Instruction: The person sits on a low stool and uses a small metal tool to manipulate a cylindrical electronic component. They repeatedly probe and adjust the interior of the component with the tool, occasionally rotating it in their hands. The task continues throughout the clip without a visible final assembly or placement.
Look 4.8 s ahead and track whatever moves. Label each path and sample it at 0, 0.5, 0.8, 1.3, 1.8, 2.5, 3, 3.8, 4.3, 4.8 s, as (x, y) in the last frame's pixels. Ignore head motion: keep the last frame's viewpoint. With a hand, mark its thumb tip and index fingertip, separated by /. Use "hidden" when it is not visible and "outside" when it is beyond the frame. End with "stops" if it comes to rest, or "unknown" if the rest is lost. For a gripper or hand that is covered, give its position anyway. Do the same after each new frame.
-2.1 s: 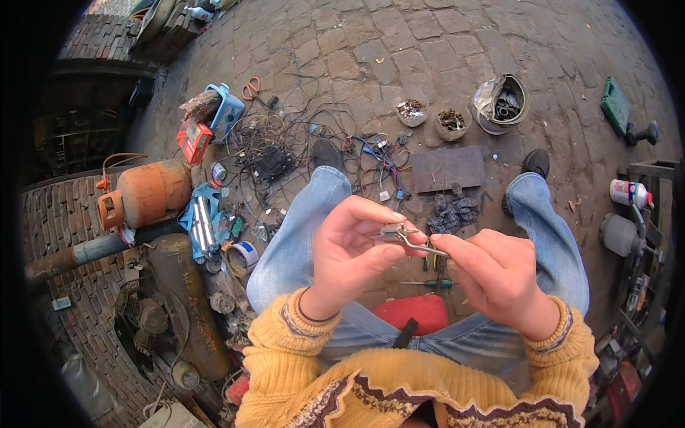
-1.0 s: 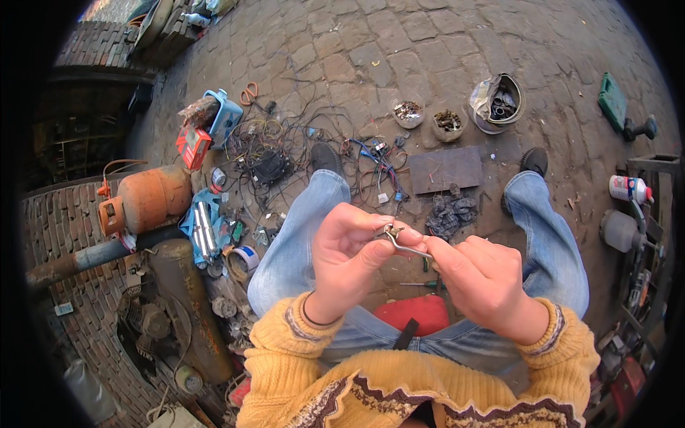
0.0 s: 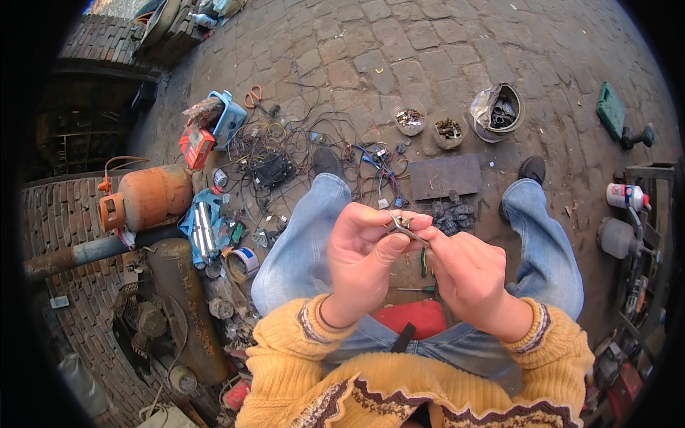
small cylindrical metal motor: (397, 223) (392, 228) (392, 231) (399, 236) (395, 236) (398, 238) (398, 233) (390, 224) (381, 224) (378, 223)
bent screwdriver with black and yellow handle: (418, 239) (434, 246) (433, 249) (439, 249) (442, 244) (444, 245) (433, 247) (422, 245) (411, 245) (413, 246)
left hand: (394, 238)/(387, 215) (388, 248)/(387, 217) (396, 251)/(389, 219) (406, 250)/(397, 220) (405, 245)/(401, 215) (409, 247)/(404, 218) (408, 241)/(401, 211) (395, 226)/(387, 209) (391, 226)/(376, 211) (386, 225)/(373, 210)
right hand: (434, 264)/(423, 222) (437, 262)/(425, 242) (439, 263)/(428, 247) (445, 260)/(429, 248) (448, 255)/(425, 262) (449, 258)/(430, 255) (448, 260)/(437, 243) (442, 259)/(433, 238) (430, 265)/(419, 244) (421, 255)/(401, 249)

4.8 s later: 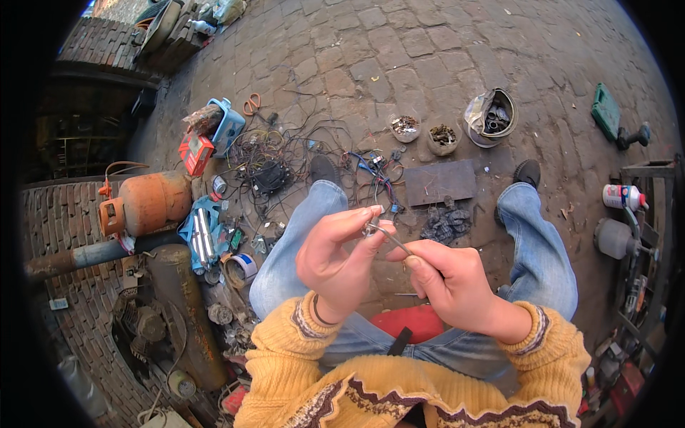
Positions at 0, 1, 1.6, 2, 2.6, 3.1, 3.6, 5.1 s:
small cylindrical metal motor: (370, 227) (378, 234) (406, 248) (415, 248) (417, 243) (413, 237) (413, 238) (407, 240)
bent screwdriver with black and yellow handle: (405, 248) (412, 254) (456, 232) (446, 240) (452, 229) (450, 231) (451, 219) (447, 230)
left hand: (379, 229)/(365, 214) (390, 244)/(367, 222) (408, 252)/(404, 231) (404, 248)/(411, 229) (418, 255)/(420, 222) (417, 252)/(420, 213) (417, 250)/(422, 210) (409, 249)/(403, 228)
right hand: (412, 257)/(393, 252) (427, 261)/(412, 250) (431, 247)/(427, 227) (426, 246)/(425, 232) (433, 241)/(431, 233) (429, 235)/(427, 223) (429, 239)/(426, 237) (426, 238)/(423, 227)

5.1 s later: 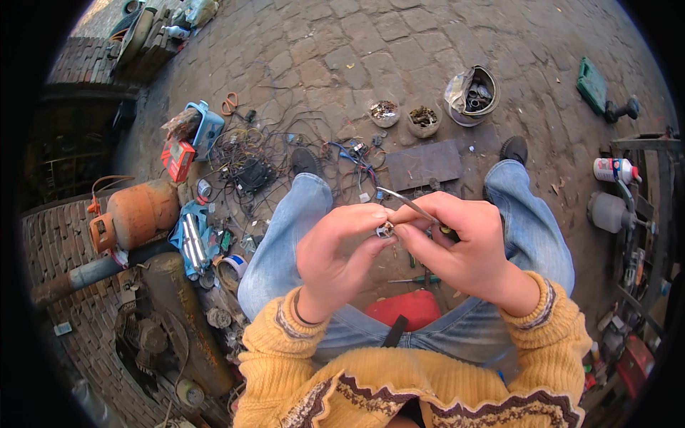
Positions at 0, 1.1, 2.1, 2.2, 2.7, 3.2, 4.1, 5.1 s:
small cylindrical metal motor: (385, 229) (393, 239) (382, 243) (377, 240) (396, 241) stops
bent screwdriver with black and yellow handle: (426, 215) (435, 205) (439, 216) (438, 219) (446, 219) (443, 221) (437, 218) (451, 213)
left hand: (389, 239)/(378, 217) (387, 243)/(389, 223) (382, 248)/(371, 230) (381, 246)/(364, 231) (392, 255)/(384, 226) (392, 260)/(388, 230) (394, 253)/(385, 224) (386, 251)/(381, 226)
right hand: (404, 225)/(400, 215) (404, 237)/(405, 229) (413, 241)/(412, 238) (414, 246)/(419, 243) (418, 235)/(409, 229) (417, 234)/(411, 230) (414, 231)/(416, 220) (411, 239)/(411, 223)

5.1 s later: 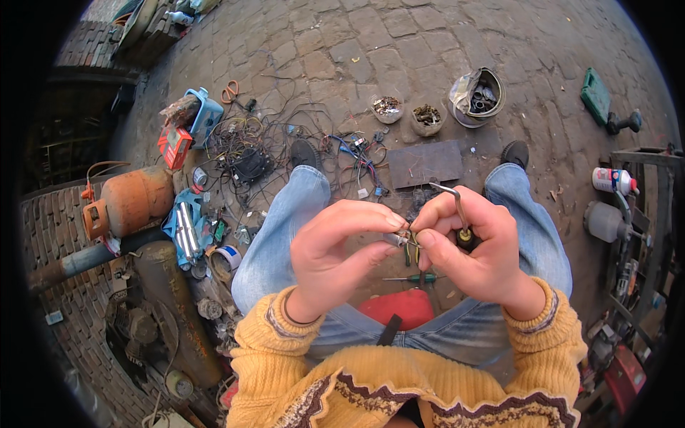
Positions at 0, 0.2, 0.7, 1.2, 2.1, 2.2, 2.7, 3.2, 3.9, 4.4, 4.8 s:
small cylindrical metal motor: (400, 236) (397, 236) (396, 240) (382, 231) (388, 233) (388, 235) (387, 237) (382, 236) (387, 239) (384, 235) (383, 232)
bent screwdriver with black and yellow handle: (461, 215) (464, 217) (453, 257) (441, 231) (424, 238) (424, 239) (422, 243) (418, 244) (423, 244) (422, 240) (425, 236)
left hand: (391, 250)/(389, 224) (392, 251)/(388, 224) (395, 260)/(387, 225) (384, 252)/(375, 219) (392, 249)/(375, 226) (393, 249)/(374, 228) (393, 254)/(375, 230) (389, 257)/(372, 225) (391, 260)/(377, 226) (389, 252)/(375, 225) (385, 247)/(377, 219)
right hand: (419, 239)/(420, 223) (425, 236)/(422, 228) (420, 238)/(428, 230) (440, 242)/(440, 248) (424, 254)/(424, 259) (420, 255)/(422, 259) (417, 252)/(420, 255) (418, 249)/(427, 261) (421, 251)/(431, 266) (421, 245)/(431, 268) (428, 252)/(439, 262)

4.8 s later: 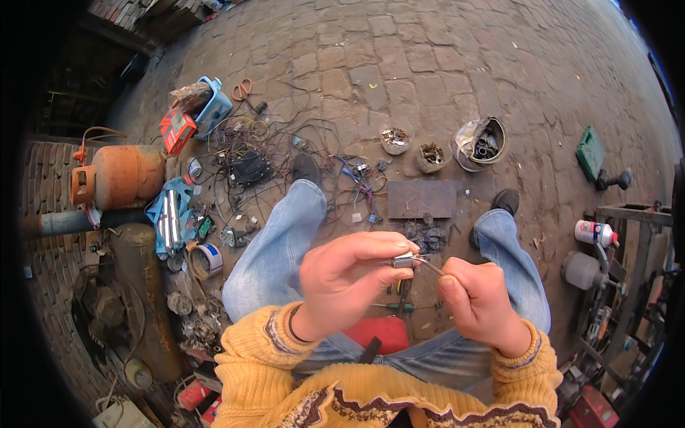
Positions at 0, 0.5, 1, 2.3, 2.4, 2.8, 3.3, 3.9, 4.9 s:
bent screwdriver with black and yellow handle: (435, 267) (436, 263) (433, 272) (427, 266) (428, 264) (438, 258) (433, 264) (449, 240) (436, 262)
left hand: (401, 274)/(402, 248) (404, 267)/(406, 245) (410, 287)/(404, 262) (402, 267)/(394, 245) (402, 266)/(394, 244) (407, 265)/(398, 238) (413, 276)/(412, 243) (417, 275)/(425, 241) (416, 266)/(411, 238)
right hand: (436, 282)/(444, 292) (439, 281)/(446, 289) (425, 279)/(436, 282) (428, 276)/(443, 285) (428, 275)/(444, 285) (443, 270)/(442, 295) (436, 273)/(437, 292) (426, 264)/(411, 262) (437, 270)/(426, 276)

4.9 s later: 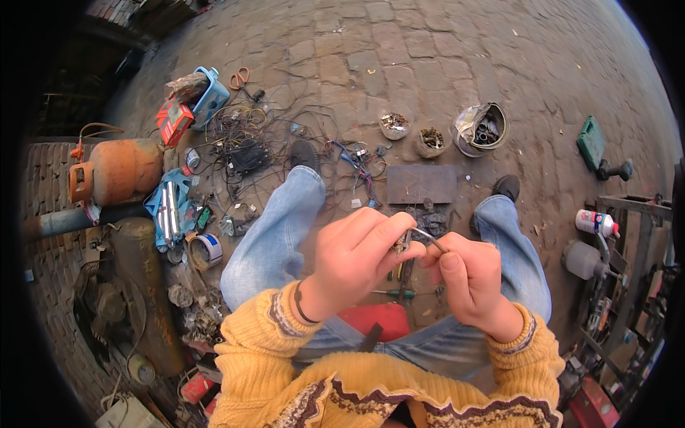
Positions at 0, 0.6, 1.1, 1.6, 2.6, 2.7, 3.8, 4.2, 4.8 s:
small cylindrical metal motor: (402, 243) (398, 230) (392, 239) (407, 265) (392, 236) (392, 236) (355, 179) (314, 156) (337, 168)
bent screwdriver with black and yellow handle: (438, 245) (430, 244) (421, 253) (425, 256) (432, 259) (433, 259) (496, 197) (437, 242) (439, 259)
left hand: (416, 250)/(412, 220) (405, 230)/(399, 204) (388, 240)/(396, 218) (418, 267)/(409, 240) (406, 245)/(407, 217) (406, 244)/(408, 217) (361, 181)/(373, 174) (310, 153)/(329, 142) (326, 162)/(336, 160)
right hand: (439, 253)/(427, 261) (436, 254)/(446, 266) (416, 267)/(428, 281) (415, 264)/(425, 275) (430, 265)/(445, 282) (431, 265)/(445, 282) (481, 201)/(461, 223) (435, 236)/(434, 237) (384, 275)/(390, 275)

